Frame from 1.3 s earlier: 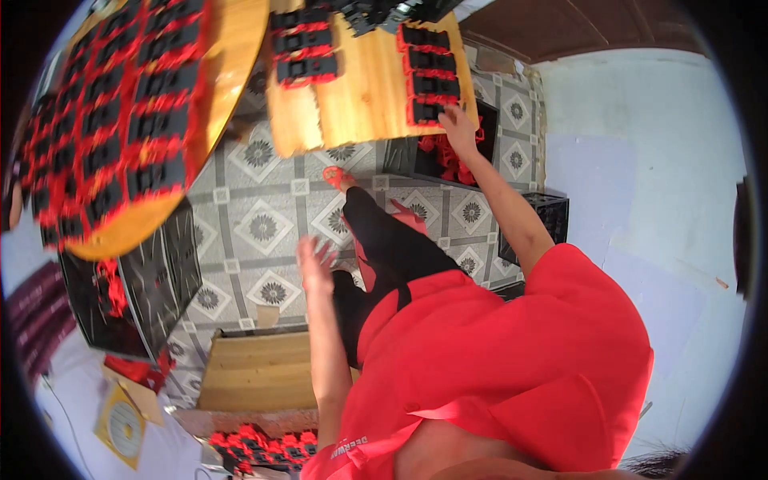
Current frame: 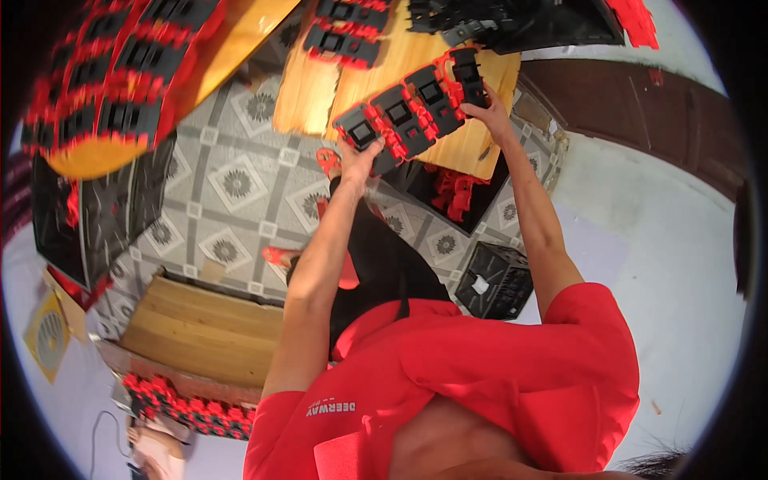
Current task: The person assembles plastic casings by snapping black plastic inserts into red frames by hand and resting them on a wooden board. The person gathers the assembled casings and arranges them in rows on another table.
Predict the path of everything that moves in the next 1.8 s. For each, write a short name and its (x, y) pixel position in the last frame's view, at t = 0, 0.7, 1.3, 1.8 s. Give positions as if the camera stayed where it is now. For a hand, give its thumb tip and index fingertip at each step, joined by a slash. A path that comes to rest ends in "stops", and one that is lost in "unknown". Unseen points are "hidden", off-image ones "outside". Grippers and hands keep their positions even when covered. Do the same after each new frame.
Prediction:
row of four red and black casings: (413, 108) (228, 415) (222, 412) (219, 410)
left hand: (385, 140)/(350, 129) (259, 407)/(255, 405) (249, 408)/(261, 397) (254, 410)/(267, 392)
right hand: (461, 105)/(477, 82) (204, 382)/(173, 364) (194, 397)/(168, 377) (188, 392)/(182, 374)

